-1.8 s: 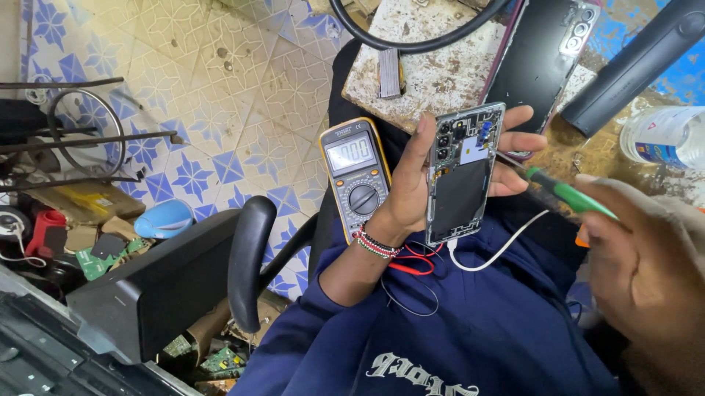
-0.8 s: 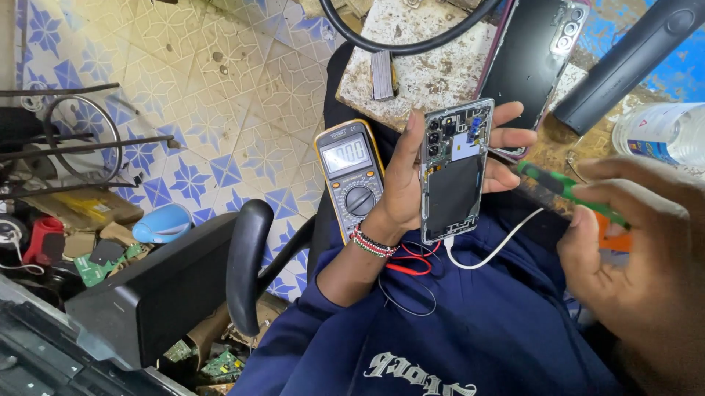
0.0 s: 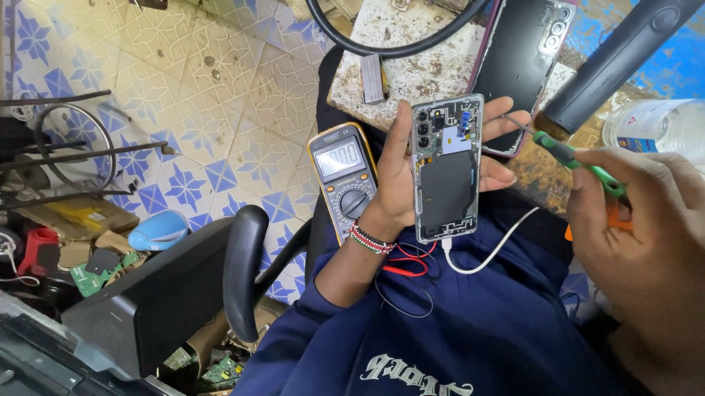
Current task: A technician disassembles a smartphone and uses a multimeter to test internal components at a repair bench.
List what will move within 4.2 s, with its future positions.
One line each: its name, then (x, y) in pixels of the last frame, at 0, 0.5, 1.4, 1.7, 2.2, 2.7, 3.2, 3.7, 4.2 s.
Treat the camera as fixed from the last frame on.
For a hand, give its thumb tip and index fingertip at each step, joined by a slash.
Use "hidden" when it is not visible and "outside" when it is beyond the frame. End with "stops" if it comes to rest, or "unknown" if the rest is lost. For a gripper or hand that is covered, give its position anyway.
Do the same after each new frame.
opened silver smartphone: (447, 168) (444, 165) (450, 184) (451, 191) (454, 191) (454, 192) (455, 193) (459, 189) (463, 189)
green-handled screwdriver: (575, 161) (577, 178) (557, 204) (552, 213) (533, 215) (532, 213) (539, 211) (542, 205) (545, 206)
black inner cover with charging coil: (447, 187) (445, 183) (446, 204) (447, 211) (449, 211) (449, 213) (451, 214) (456, 209) (461, 208)
left hand: (401, 103)/(506, 105) (398, 100)/(492, 87) (397, 128)/(517, 122) (399, 136)/(517, 128) (413, 138)/(519, 127) (435, 156)/(515, 122) (439, 148)/(514, 125) (435, 138)/(512, 118) (438, 138)/(517, 120)
right hand: (588, 169)/(586, 155) (586, 191)/(586, 170) (568, 226)/(589, 216) (562, 234)/(580, 223) (544, 235)/(556, 221) (569, 229)/(569, 269) (577, 231)/(561, 217) (578, 227)/(569, 193) (567, 232)/(574, 211)

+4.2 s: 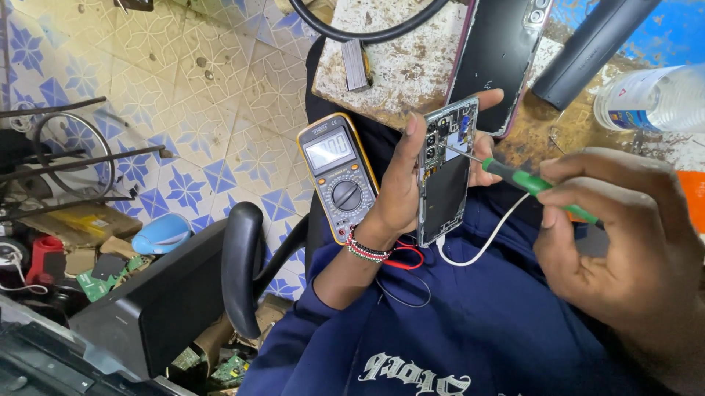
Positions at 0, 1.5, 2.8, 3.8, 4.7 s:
green-handled screwdriver: (527, 181) (567, 146) (583, 151) (547, 179) (551, 178)
left hand: (415, 118)/(498, 97) (394, 95)/(490, 94) (382, 112)/(509, 120) (408, 144)/(507, 109) (406, 131)/(507, 109)
right hand: (550, 207)/(556, 185) (578, 152)/(580, 140) (691, 241)/(623, 191) (599, 198)/(592, 191) (582, 202)/(589, 189)

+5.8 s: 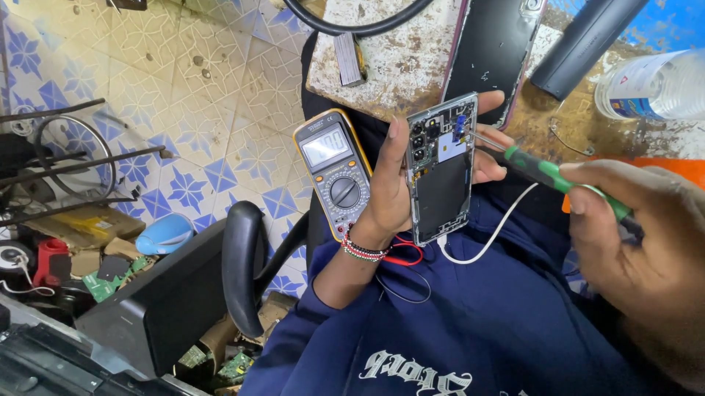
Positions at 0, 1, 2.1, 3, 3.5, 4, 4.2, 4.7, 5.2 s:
opened silver smartphone: (442, 167) (435, 154) (442, 178) (444, 181) (443, 181) (443, 183) (448, 186) (464, 177) (498, 174)
green-handled screwdriver: (551, 175) (577, 144) (598, 163) (578, 139) (576, 137) (572, 134) (580, 137) (603, 178) (592, 166)
black inner cover with charging coil: (443, 188) (438, 172) (439, 199) (440, 204) (440, 204) (440, 207) (443, 212) (458, 201) hidden
left hand: (396, 121)/(498, 100) (384, 86)/(495, 83) (380, 112)/(517, 113) (380, 122)/(518, 125) (372, 129)/(511, 118) (366, 126)/(523, 125) (377, 125)/(530, 135) (417, 164)/(511, 110) (472, 193)/(536, 118)
right hand: (575, 191)/(567, 166) (582, 158)/(588, 142) (667, 183)/(634, 188) (642, 132)/(615, 123) (639, 137)/(613, 126) (633, 124)/(610, 120) (634, 121)/(607, 119) (529, 181)/(530, 173) (519, 176)/(515, 168)

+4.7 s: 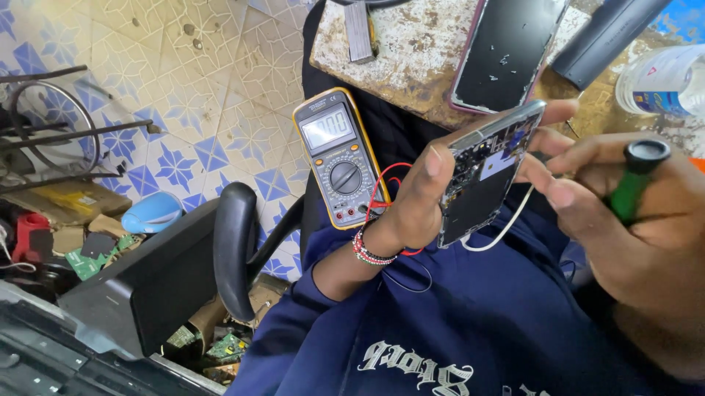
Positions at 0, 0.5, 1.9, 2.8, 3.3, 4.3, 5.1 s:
opened silver smartphone: (487, 173) (530, 173) (513, 196) (523, 196) (529, 194) (496, 197) (483, 198)
green-handled screwdriver: (633, 181) (624, 167) (604, 205) (636, 191) (592, 209) (599, 226) (572, 212)
black inner cover with charging coil: (478, 198) hidden (506, 219) (512, 219) (516, 220) (487, 220) (473, 221)
left hand: (439, 157)/(541, 102) (508, 195)/(571, 113) (474, 175)/(569, 132) (489, 185)/(576, 133) (501, 193)/(578, 140) (461, 185)/(448, 149) (470, 188)/(450, 135)
right hand: (553, 180)/(552, 171) (542, 174)/(538, 165) (531, 170)/(561, 165) (536, 169)/(559, 163) (547, 170)/(561, 175) (532, 181)/(553, 182) (508, 179)/(520, 177)

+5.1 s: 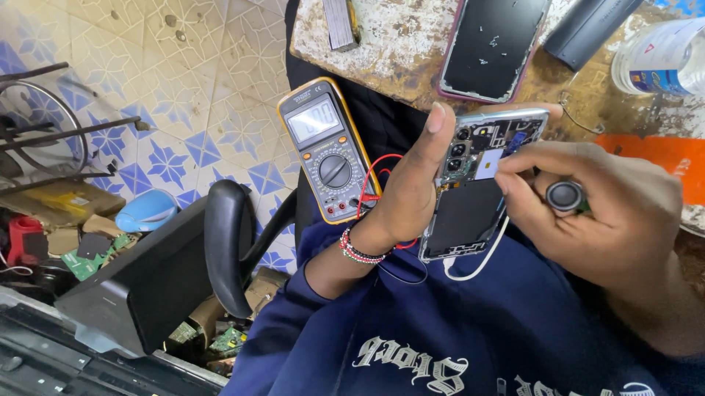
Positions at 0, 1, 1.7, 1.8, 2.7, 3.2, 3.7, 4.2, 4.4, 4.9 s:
opened silver smartphone: (476, 185) (441, 162) (383, 97) (375, 100) (351, 106) (361, 109) (388, 140) (457, 174) stops
green-handled screwdriver: (566, 198) (531, 194) (537, 195) (524, 198) (480, 196) (470, 214) (544, 255) (555, 196) (557, 193) (557, 201)
white charging cable: (485, 262) (485, 262) (491, 201) (480, 201) (477, 170) (468, 190) (434, 184) hidden hidden hidden
black inner cover with charging coil: (466, 209) (442, 184) hidden hidden hidden hidden (389, 169) (448, 199) stops
left hand: (462, 175)/(440, 120) (402, 85)/(489, 81) (393, 97)/(360, 24) (388, 94)/(346, 27) (345, 86)/(326, 54) (360, 82)/(341, 65) (355, 82)/(443, 53) (435, 131)/(461, 149) (462, 181)/(447, 140) (457, 132)/(525, 100)
right hand: (500, 165)/(512, 163) (465, 206)/(480, 182) (475, 172)/(508, 178) (468, 177)/(494, 170) (468, 155)/(476, 170) (455, 171)/(475, 196) (452, 234)/(459, 211) (483, 162)/(485, 154) (480, 169)/(487, 152) (479, 169)/(482, 153)

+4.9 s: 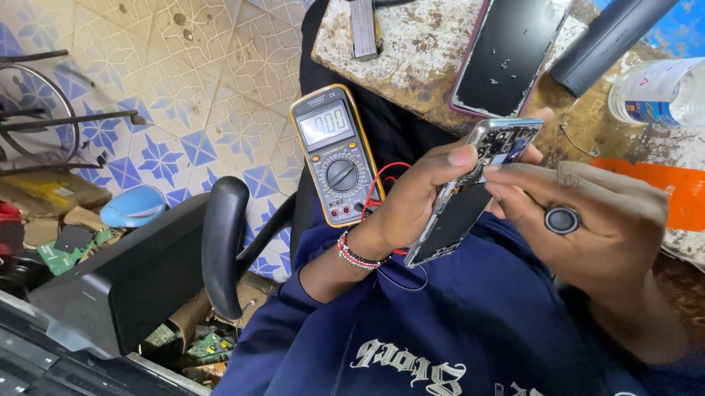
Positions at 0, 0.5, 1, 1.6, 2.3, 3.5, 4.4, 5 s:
opened silver smartphone: (469, 191) (470, 197) (469, 189) (468, 195) (468, 195) (470, 181) (460, 163) (434, 173)
green-handled screwdriver: (562, 221) (557, 203) (587, 213) (570, 219) (558, 203) (544, 212) (507, 244) (648, 200)
black inner cover with charging coil: (459, 213) (455, 222) (459, 211) (457, 217) (458, 217) (467, 203) (471, 197) (529, 174)
left hand: (473, 152)/(533, 128) (488, 174)/(542, 153) (443, 183)/(444, 150) (452, 160)/(502, 205) (456, 204)/(451, 158) (478, 173)/(515, 121) (467, 163)/(480, 81) (413, 139)/(483, 86)
right hand: (490, 187)/(494, 173) (483, 193)/(499, 183) (509, 177)/(528, 151) (499, 188)/(508, 168) (490, 180)/(508, 164) (465, 217)/(529, 174) (491, 195)/(490, 191) (574, 160)/(585, 167)

